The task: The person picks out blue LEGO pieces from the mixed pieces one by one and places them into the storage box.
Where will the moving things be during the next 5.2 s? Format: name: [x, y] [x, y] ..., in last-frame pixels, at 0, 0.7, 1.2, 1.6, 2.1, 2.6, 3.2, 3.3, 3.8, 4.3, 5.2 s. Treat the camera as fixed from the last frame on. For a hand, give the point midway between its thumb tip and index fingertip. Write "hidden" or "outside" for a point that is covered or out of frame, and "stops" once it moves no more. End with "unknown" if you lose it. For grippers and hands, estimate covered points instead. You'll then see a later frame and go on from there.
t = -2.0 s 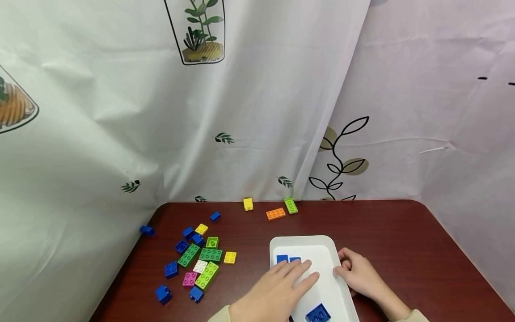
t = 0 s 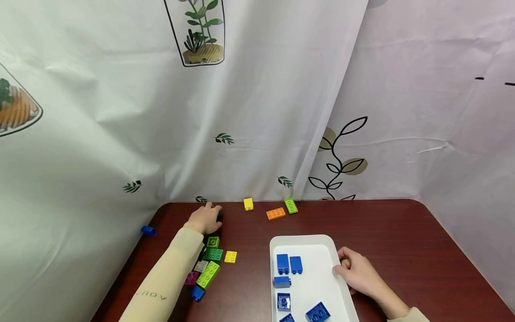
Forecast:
small narrow blue brick: [219, 216] [221, 219] [238, 220] [263, 237] [286, 268] [300, 295] [304, 308] stops
left hand: [216, 218] [215, 222] [235, 223] [261, 241] [286, 272] [302, 302] [311, 311] [309, 309] [293, 277] [252, 237] [206, 237]

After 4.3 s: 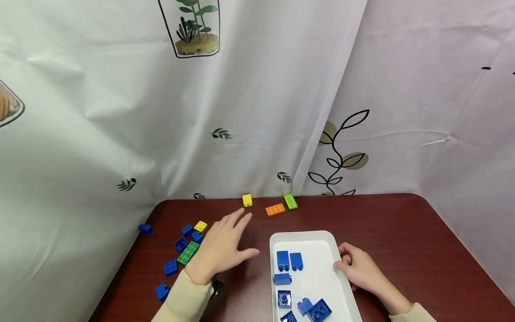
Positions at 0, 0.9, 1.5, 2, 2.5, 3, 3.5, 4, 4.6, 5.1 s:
square blue brick: [196, 236] hidden hidden hidden [224, 232] [253, 241] [280, 265] [295, 284] [315, 278] [315, 278]
left hand: [251, 235] [204, 236] [199, 237] [198, 232] [220, 235] [252, 246] [280, 272] [295, 294] [301, 281] [273, 249]

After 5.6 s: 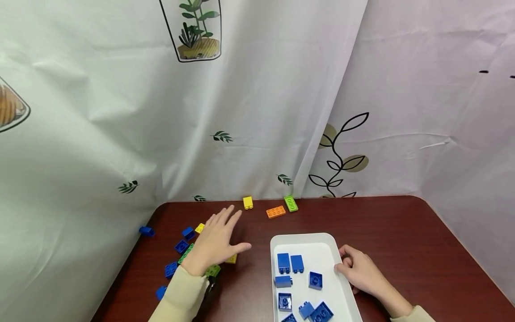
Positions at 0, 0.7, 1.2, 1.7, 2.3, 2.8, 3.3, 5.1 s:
blue brick: [188, 233] hidden hidden hidden hidden [199, 226] [223, 229] [292, 295]
left hand: [241, 231] [205, 228] [196, 232] [189, 234] [187, 235] [194, 228] [220, 231] [298, 305]

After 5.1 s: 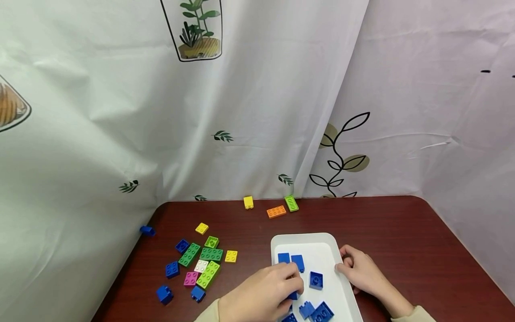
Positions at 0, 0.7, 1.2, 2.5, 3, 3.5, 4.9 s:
blue brick: [293, 295] [299, 305] stops
blue brick: [198, 293] [198, 293] [198, 293] [198, 293] [198, 294] [199, 297] [249, 282]
left hand: [298, 305] [303, 299] [286, 289] [191, 295] [189, 298] [197, 308] [251, 291]

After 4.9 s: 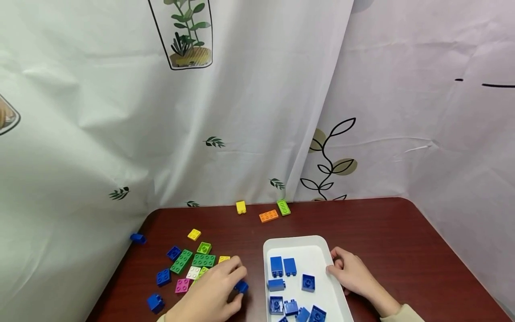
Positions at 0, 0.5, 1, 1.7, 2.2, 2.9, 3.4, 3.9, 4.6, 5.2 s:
blue brick: [241, 286] [276, 285] [292, 288] [296, 281] stops
tall square blue brick: [155, 303] [155, 303] [155, 303] [155, 303] [155, 303] [155, 303] hidden hidden [163, 297] [195, 281]
left hand: [244, 295] [277, 292] [292, 293] [293, 293] [261, 290] [212, 291] [180, 298] unknown

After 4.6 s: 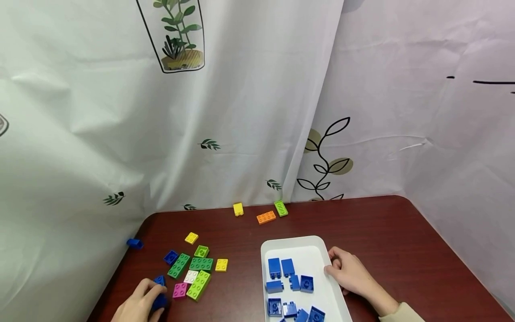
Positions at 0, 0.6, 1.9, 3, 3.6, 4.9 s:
tall square blue brick: [159, 302] [191, 286] [283, 301] hidden hidden hidden
left hand: [161, 310] [191, 293] [288, 309] outside [250, 300] [165, 297]

